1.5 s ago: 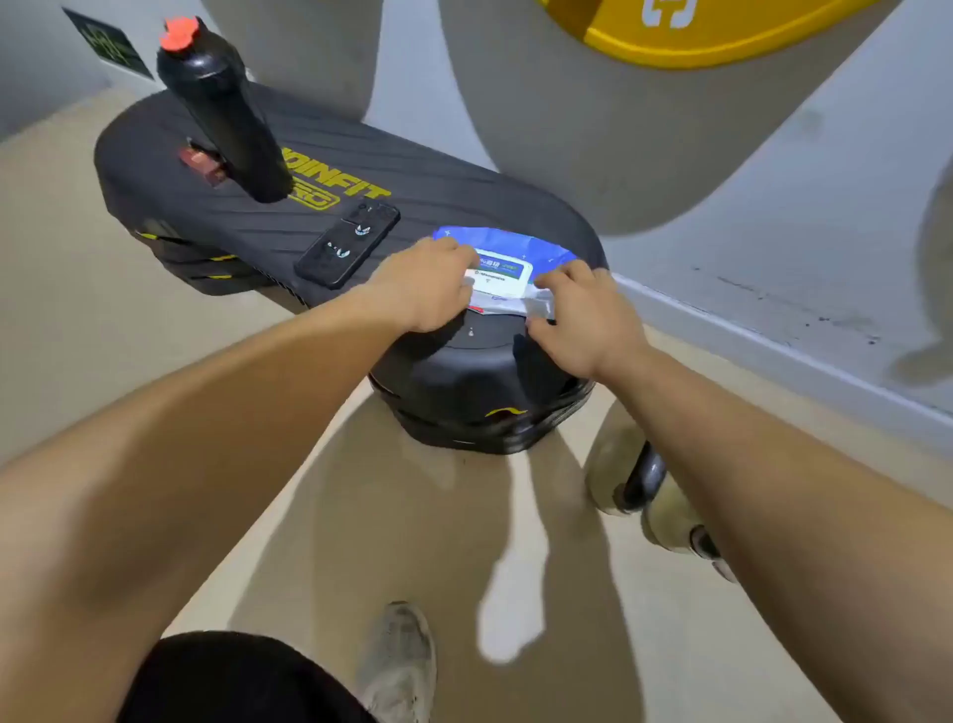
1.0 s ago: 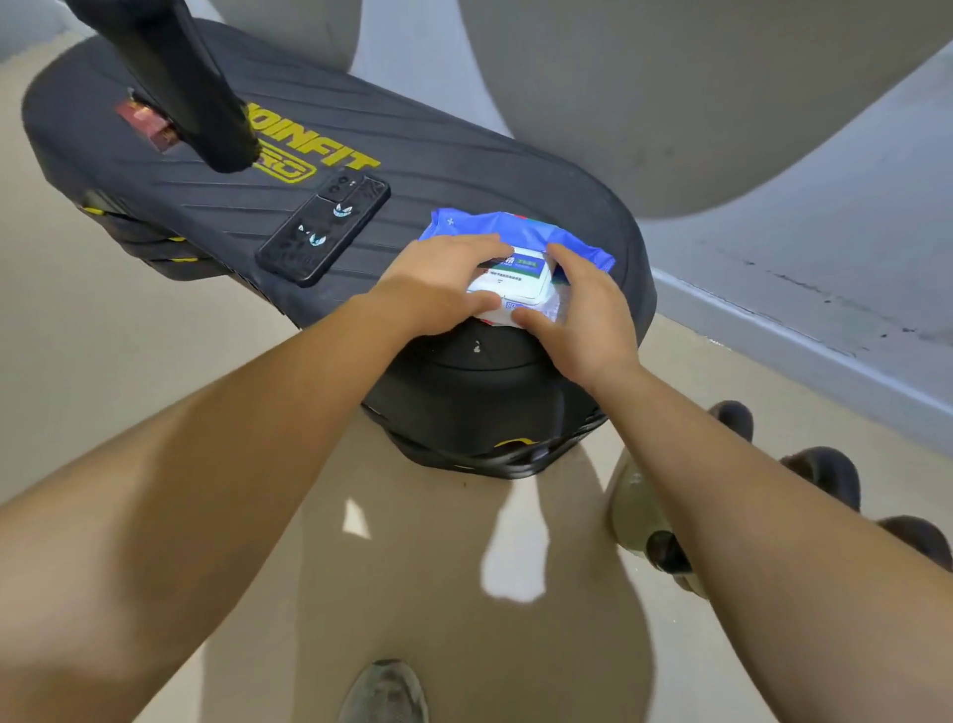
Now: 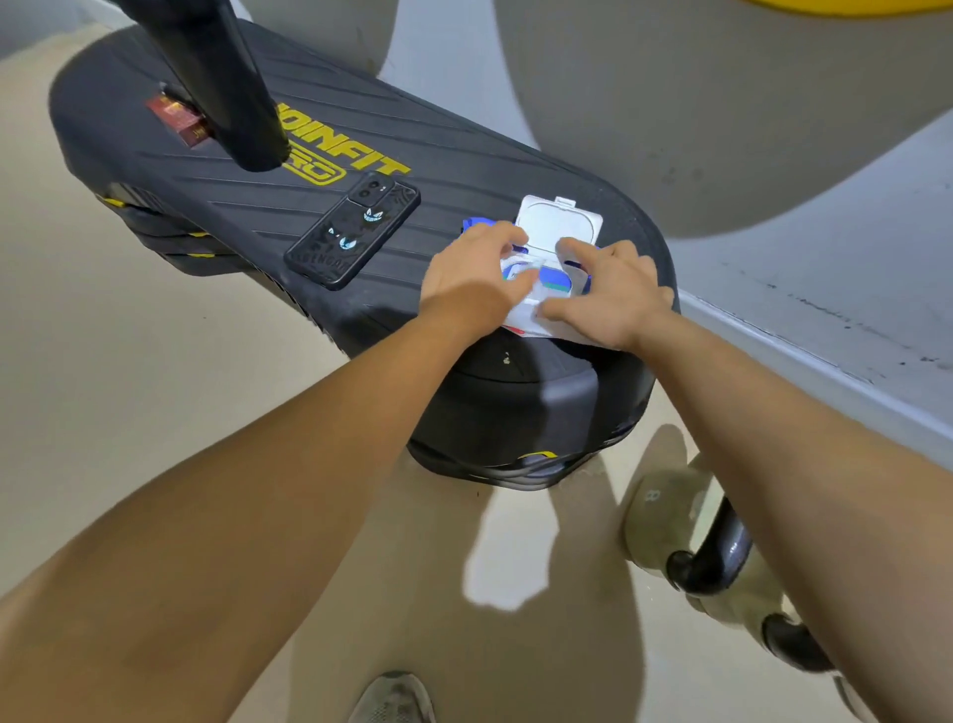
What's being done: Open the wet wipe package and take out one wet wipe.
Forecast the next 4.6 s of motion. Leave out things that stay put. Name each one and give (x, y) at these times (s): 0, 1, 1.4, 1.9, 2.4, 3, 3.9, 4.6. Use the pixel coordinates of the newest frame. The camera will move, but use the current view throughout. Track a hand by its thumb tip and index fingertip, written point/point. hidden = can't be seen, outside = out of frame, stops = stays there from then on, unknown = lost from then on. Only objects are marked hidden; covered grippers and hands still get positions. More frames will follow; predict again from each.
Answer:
left hand: (533, 270)/(522, 239) (508, 285)/(509, 259) (507, 288)/(507, 261) (500, 279)/(502, 257) (499, 281)/(499, 262) (533, 274)/(527, 268) (530, 273)/(518, 261) (513, 236)/(516, 240)
right hand: (545, 301)/(556, 257) (532, 281)/(534, 284) (531, 272)/(548, 285) (538, 282)/(540, 299) (533, 285)/(546, 288) (556, 259)/(569, 279) (556, 257)/(544, 271) (538, 248)/(539, 258)

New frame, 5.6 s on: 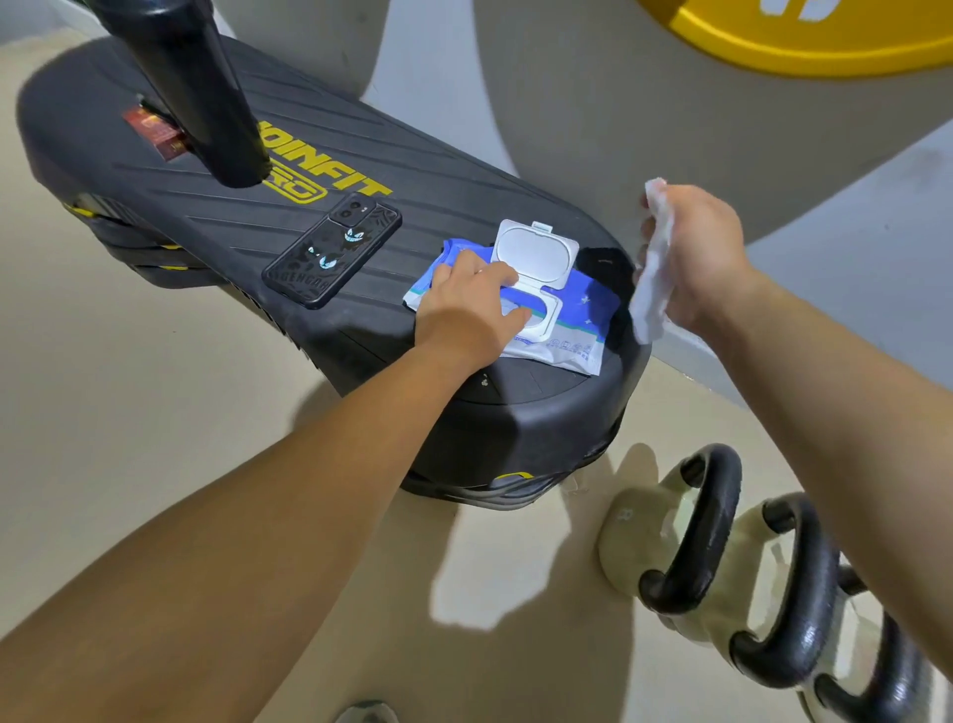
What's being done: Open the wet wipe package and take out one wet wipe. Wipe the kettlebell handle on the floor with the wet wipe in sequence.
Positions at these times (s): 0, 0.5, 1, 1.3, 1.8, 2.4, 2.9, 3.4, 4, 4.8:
blue and white wet wipe package: (521, 306) (518, 309) (514, 309) (515, 309) (495, 289) stops
white wet wipe: (654, 264) (612, 297) (613, 347) (639, 367) (715, 362) outside outside (731, 537) (736, 472) (714, 554)
left hand: (521, 305)/(512, 272) (499, 310)/(504, 283) (494, 292)/(497, 299) (511, 321)/(499, 314) (708, 321)/(698, 312) outside outside (705, 521)/(679, 473) (735, 473)/(731, 488) (683, 580)/(682, 552)
right hand: (647, 187)/(659, 211) (577, 264)/(571, 268) (564, 330)/(537, 320) (568, 329)/(538, 321) (722, 328)/(697, 280) outside outside (796, 554)/(787, 520) (731, 480)/(703, 483) (709, 600)/(718, 549)

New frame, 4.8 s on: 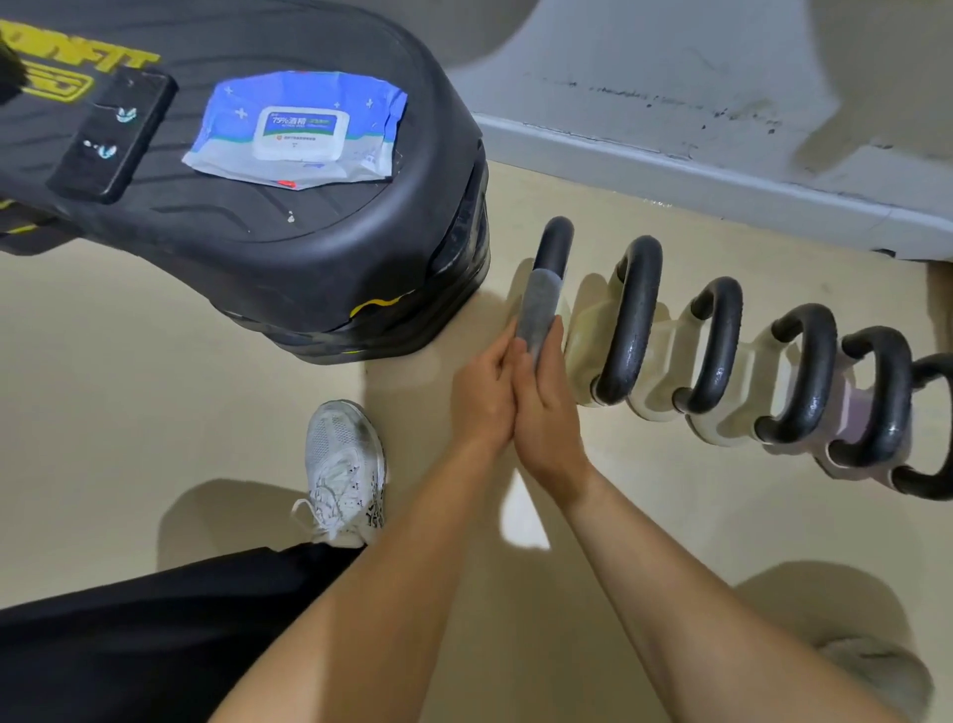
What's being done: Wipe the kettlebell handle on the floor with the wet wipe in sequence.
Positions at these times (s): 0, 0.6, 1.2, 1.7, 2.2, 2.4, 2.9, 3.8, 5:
white wet wipe: (539, 309) (535, 301) (530, 338) (535, 318) (528, 306) (543, 289) (559, 215) (555, 221) (557, 235)
left hand: (521, 341)/(527, 322) (518, 331)/(519, 314) (524, 374)/(521, 358) (531, 334)/(527, 337) (514, 324)/(503, 299) (532, 300)/(534, 278) (567, 218)/(566, 242) (542, 168)/(535, 233) (543, 221)/(533, 205)
right hand: (526, 342)/(538, 302) (544, 337)/(542, 305) (534, 381)/(521, 356) (541, 343)/(539, 371) (528, 331)/(545, 288) (532, 297)/(530, 272) (603, 167)/(543, 225) (592, 174)/(559, 217) (563, 250)/(524, 273)

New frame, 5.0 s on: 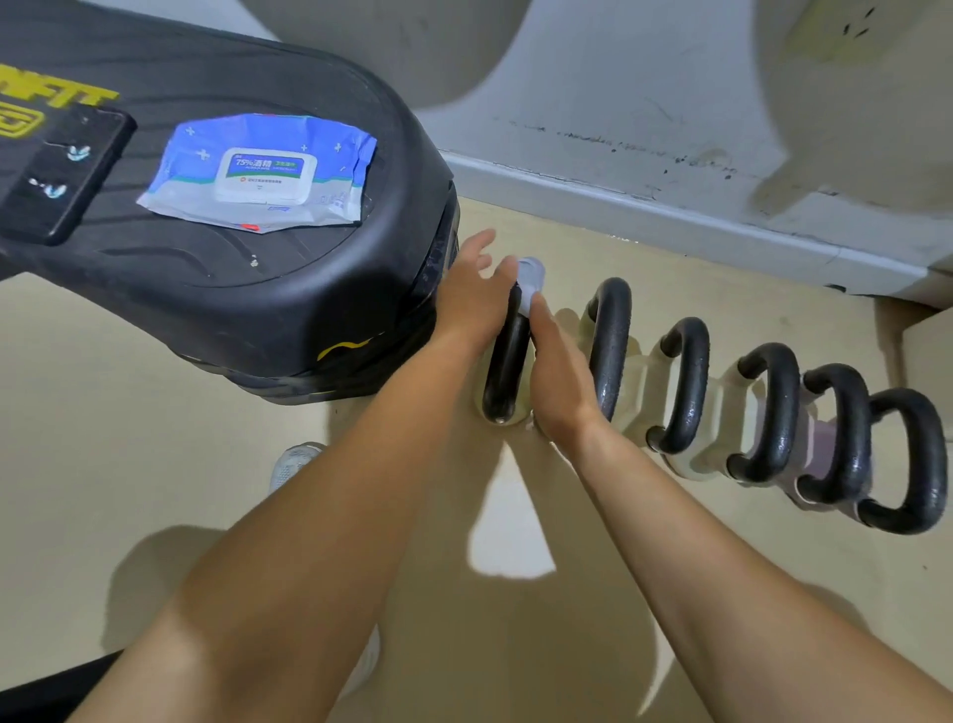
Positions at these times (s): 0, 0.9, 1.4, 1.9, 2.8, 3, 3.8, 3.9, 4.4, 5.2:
white wet wipe: (527, 280) (524, 293) (517, 274) (510, 358) (614, 366) (620, 336) (613, 346) (612, 350) (601, 392) (595, 408)
left hand: (514, 265)/(503, 248) (511, 268)/(521, 289) (520, 276)/(525, 293) (514, 349)/(522, 355) (591, 387)/(579, 375) (604, 345)/(618, 372) (606, 327)/(616, 354) (601, 349)/(608, 389) (573, 430)/(584, 426) (580, 437)/(586, 403)
right hand: (534, 298)/(495, 319) (550, 284)/(522, 310) (518, 262)/(507, 280) (517, 372)/(525, 333) (627, 413)/(606, 393) (626, 362)/(605, 339) (659, 329)/(598, 330) (655, 362)/(599, 352) (617, 441)/(612, 399) (599, 432)/(584, 402)

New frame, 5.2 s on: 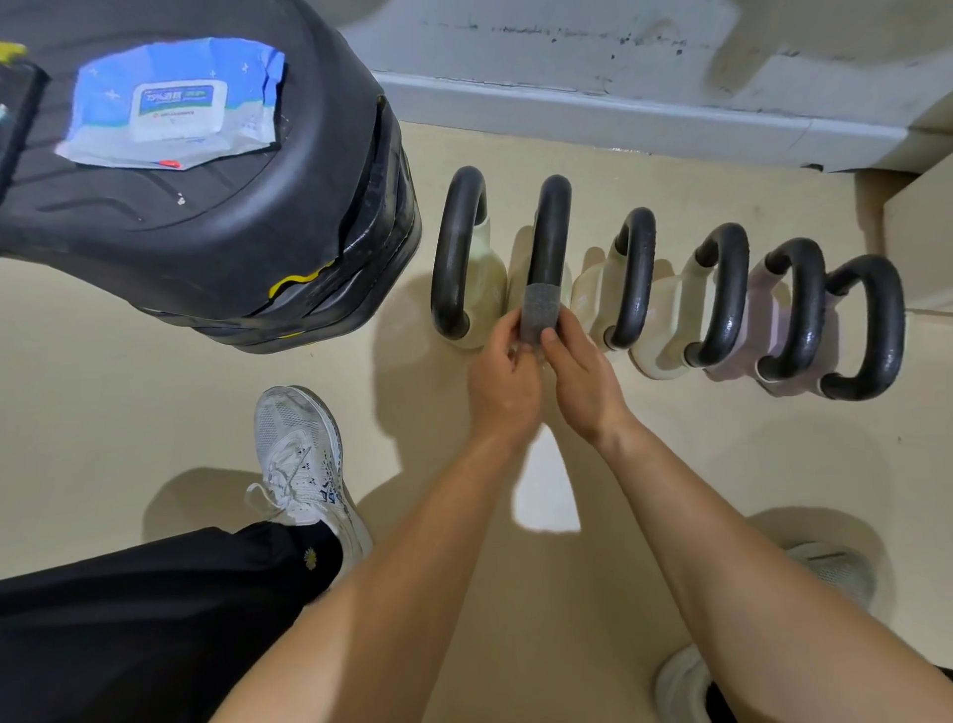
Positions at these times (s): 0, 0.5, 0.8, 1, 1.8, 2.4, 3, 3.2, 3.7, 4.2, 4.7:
white wet wipe: (541, 310) (536, 324) (542, 297) (548, 243) (556, 192) (516, 207) (558, 190) (560, 221) (545, 227) (547, 219) (549, 233)
left hand: (528, 340)/(532, 306) (528, 342)/(525, 337) (531, 306)/(539, 333) (534, 244)/(552, 271) (515, 186)/(529, 211) (533, 238)/(550, 248) (560, 217)/(545, 194) (526, 213)/(531, 213) (539, 230)/(548, 235) (537, 217)/(530, 188) (535, 174)/(545, 178)
right hand: (544, 332)/(533, 307) (553, 353)/(533, 332) (553, 305)/(533, 328) (556, 247)/(521, 256) (568, 197)/(550, 224) (567, 203)/(539, 188) (586, 199)/(582, 182) (611, 232)/(596, 230) (568, 237)/(540, 237) (567, 231)/(560, 214) (564, 191)/(566, 196)

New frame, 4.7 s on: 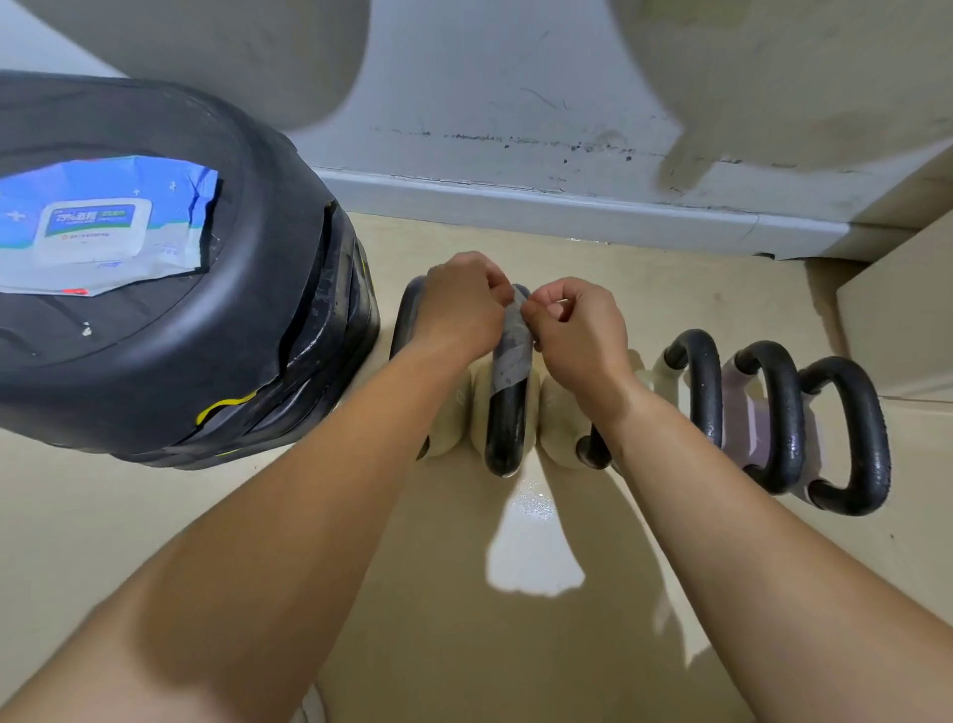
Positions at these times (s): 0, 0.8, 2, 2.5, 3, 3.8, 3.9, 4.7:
white wet wipe: (511, 346) (512, 310) (526, 294) (506, 417) (566, 505) (608, 374) (610, 374) (596, 373)
left hand: (493, 286)/(503, 289) (517, 278)/(526, 282) (512, 288)/(518, 290) (489, 409)/(498, 405) (530, 468)/(542, 472) (606, 386)/(617, 416) (603, 382)/(609, 413) (590, 379)/(589, 374)
right hand: (524, 305)/(527, 310) (538, 304)/(529, 304) (530, 302)/(524, 303) (524, 420)/(519, 417) (580, 511)/(569, 527) (631, 383)/(602, 374) (627, 381)/(600, 371) (637, 339)/(602, 350)

